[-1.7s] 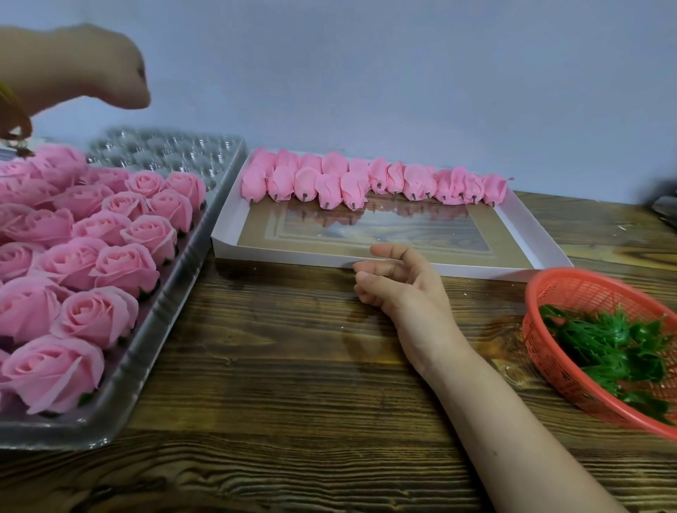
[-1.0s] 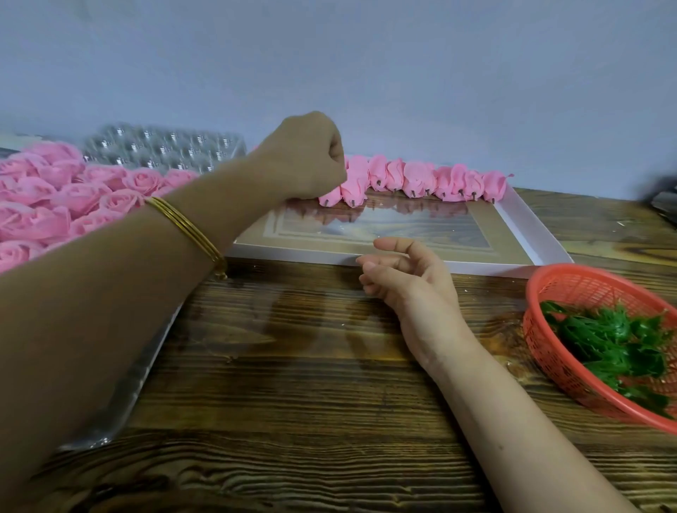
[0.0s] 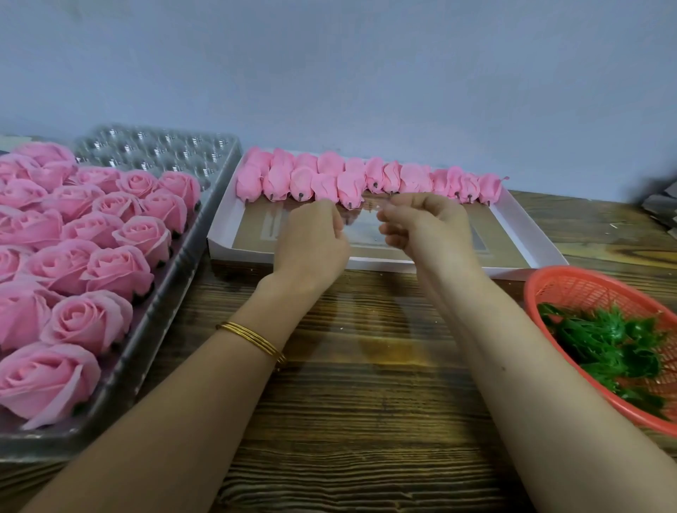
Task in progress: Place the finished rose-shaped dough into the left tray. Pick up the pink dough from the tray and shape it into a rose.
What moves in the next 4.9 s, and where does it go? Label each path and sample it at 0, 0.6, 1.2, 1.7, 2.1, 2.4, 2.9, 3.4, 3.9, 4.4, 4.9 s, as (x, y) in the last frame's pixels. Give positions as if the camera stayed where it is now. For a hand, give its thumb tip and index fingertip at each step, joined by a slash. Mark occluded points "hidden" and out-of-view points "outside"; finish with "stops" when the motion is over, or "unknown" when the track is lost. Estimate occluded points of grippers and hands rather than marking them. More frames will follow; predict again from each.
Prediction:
pink dough rose: (350, 190) (350, 190) (349, 189) (360, 187) (375, 191) (390, 212) (371, 249) (359, 260) stops
left hand: (332, 229)/(341, 225) (331, 222)/(340, 219) (330, 219)/(340, 218) (325, 214)/(333, 209) (340, 227)/(345, 227) (385, 233)/(392, 229) (408, 266)/(409, 255) (406, 274)/(408, 268) (404, 272)/(402, 270) (414, 269)/(406, 272) (405, 268)/(395, 284)
right hand: (385, 215)/(388, 206) (357, 194)/(370, 194) (343, 191)/(358, 192) (353, 189)/(372, 188) (370, 206)/(378, 216) (380, 233)/(384, 229) (366, 276)/(370, 264) (363, 284)/(381, 264) (352, 299)/(365, 278) (350, 302)/(357, 284) (399, 279)/(361, 275)

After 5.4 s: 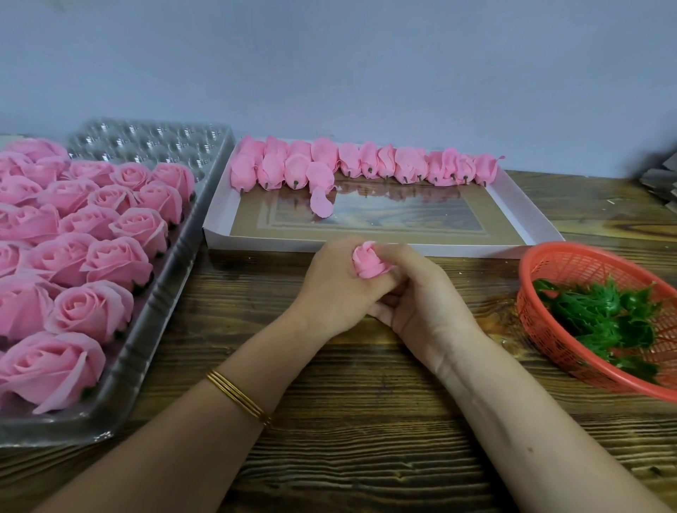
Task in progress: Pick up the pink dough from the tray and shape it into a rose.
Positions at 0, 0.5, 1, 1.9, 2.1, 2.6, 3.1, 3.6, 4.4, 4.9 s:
pink dough rose: (369, 260) (351, 243) (354, 241) (352, 242) (355, 241) (356, 242) (364, 244) (371, 261) (353, 240) (350, 239)
left hand: (406, 268)/(386, 282) (391, 244)/(384, 253) (406, 238)/(400, 250) (396, 239)/(392, 249) (412, 238)/(399, 251) (405, 242)/(400, 258) (403, 252)/(395, 269) (411, 267)/(398, 272) (397, 235)/(384, 251) (394, 226)/(398, 248)
right hand: (367, 250)/(351, 256) (347, 296)/(350, 267) (348, 280)/(348, 270) (347, 287)/(359, 267) (348, 280)/(354, 275) (351, 284)/(357, 281) (393, 249)/(354, 251) (368, 245)/(353, 249) (345, 288)/(354, 268) (350, 281)/(343, 261)

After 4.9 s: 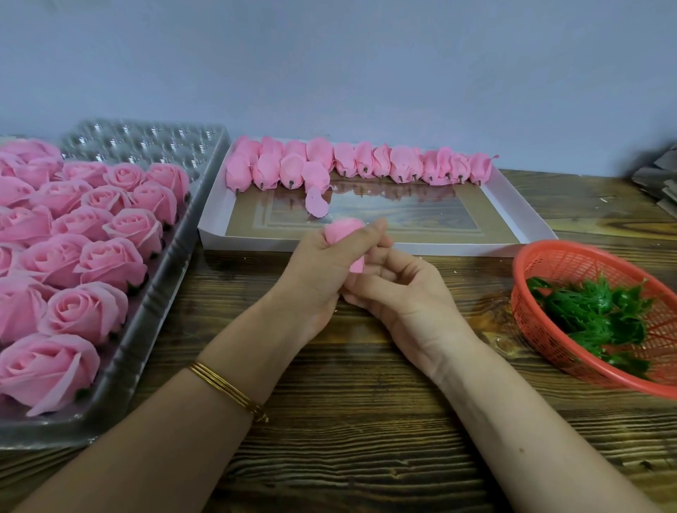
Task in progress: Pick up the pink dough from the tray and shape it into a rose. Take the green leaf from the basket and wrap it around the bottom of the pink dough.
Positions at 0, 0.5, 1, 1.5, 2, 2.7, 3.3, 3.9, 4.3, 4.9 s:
pink dough rose: (345, 239) (349, 236) (337, 238) (338, 239) (338, 241) (337, 239) (329, 233) (339, 239) (337, 237) (342, 240)
green leaf calyx: hidden hidden hidden hidden hidden (496, 224) (371, 286) (358, 275) stops
left hand: (389, 225)/(393, 247) (393, 229)/(392, 251) (376, 224)/(375, 242) (378, 225)/(377, 244) (381, 229)/(381, 249) (377, 226)/(374, 244) (360, 206)/(359, 237) (370, 213)/(367, 249) (365, 211)/(362, 250) (376, 217)/(383, 250)
right hand: (346, 281)/(339, 260) (351, 276)/(344, 268) (460, 231)/(462, 231) (532, 285)/(526, 285) (527, 296)/(520, 288) (482, 233)/(489, 221) (370, 307)/(363, 275) (344, 299)/(360, 264) (353, 284)/(348, 259) (349, 289)/(356, 258)

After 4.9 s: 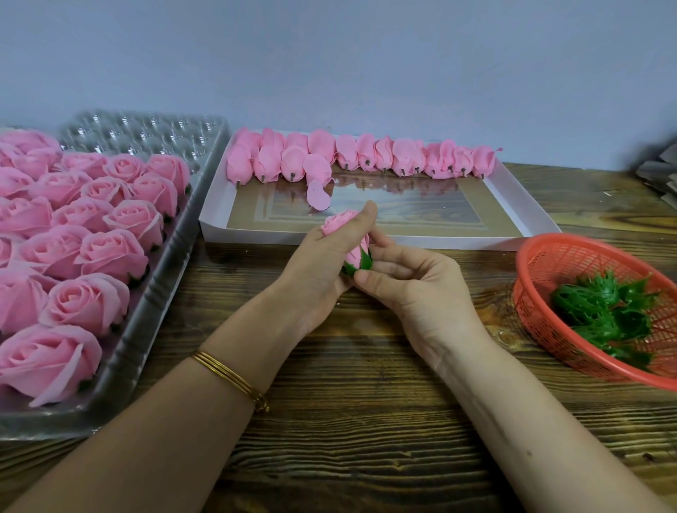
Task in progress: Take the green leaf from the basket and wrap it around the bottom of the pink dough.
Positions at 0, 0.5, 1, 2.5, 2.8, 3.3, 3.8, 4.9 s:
pink dough rose: (345, 232) (343, 228) (349, 232) (354, 238) (357, 241) (368, 230) (361, 233) (378, 259)
green leaf calyx: (359, 263) (360, 254) (360, 262) (363, 263) (365, 267) (378, 246) hidden hidden
left hand: (379, 209)/(386, 242) (372, 199)/(393, 233) (380, 205)/(403, 212) (382, 215)/(409, 216) (389, 222)/(411, 223) (416, 259)/(411, 247) (413, 254)/(421, 232) (409, 284)/(396, 290)
right hand: (351, 282)/(359, 250) (374, 260)/(358, 250) (368, 268)/(350, 251) (369, 271)/(356, 250) (357, 279)/(359, 249) (364, 265)/(370, 244) (358, 275)/(383, 237) (367, 252)/(368, 236)

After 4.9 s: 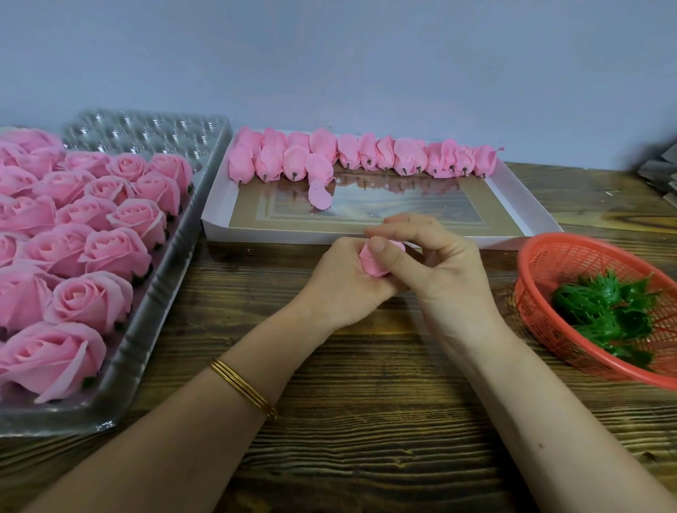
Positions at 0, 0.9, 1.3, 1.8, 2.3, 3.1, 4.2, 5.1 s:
pink dough rose: (380, 258) (376, 247) (386, 257) (403, 275) (388, 256) (395, 268) (386, 259) (389, 265)
left hand: (411, 283)/(398, 289) (397, 271)/(402, 276) (413, 283)/(406, 271) (432, 310)/(425, 283) (426, 298)/(418, 287) (435, 316)/(410, 308) (422, 295)/(399, 288) (417, 300)/(417, 282)
right hand: (370, 251)/(370, 235) (352, 254)/(343, 253) (400, 246)/(398, 233) (385, 280)/(381, 269) (374, 265)/(342, 245) (401, 256)/(352, 250) (390, 245)/(363, 246) (365, 259)/(351, 252)

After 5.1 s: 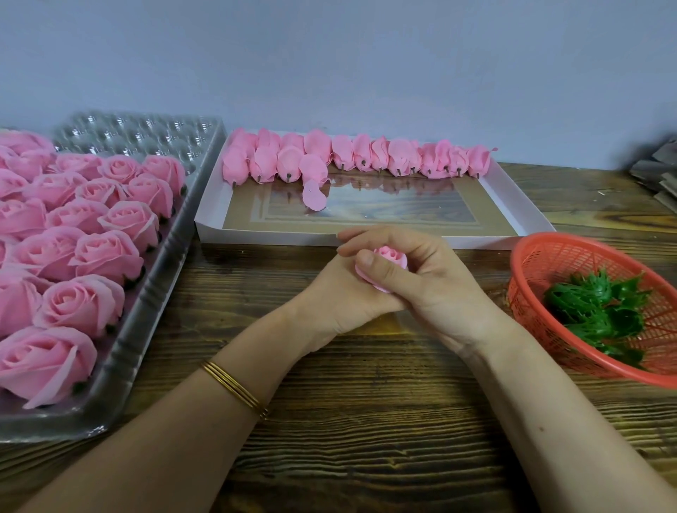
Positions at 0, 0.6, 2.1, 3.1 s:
pink dough rose: (382, 267) (377, 259) (347, 223) (368, 235)
left hand: (411, 301)/(411, 283) (415, 289)/(419, 278) (406, 241)/(400, 246) (405, 194)/(373, 157)
right hand: (358, 260)/(344, 254) (356, 253)/(335, 229) (349, 268)/(346, 246) (359, 263)/(361, 237)

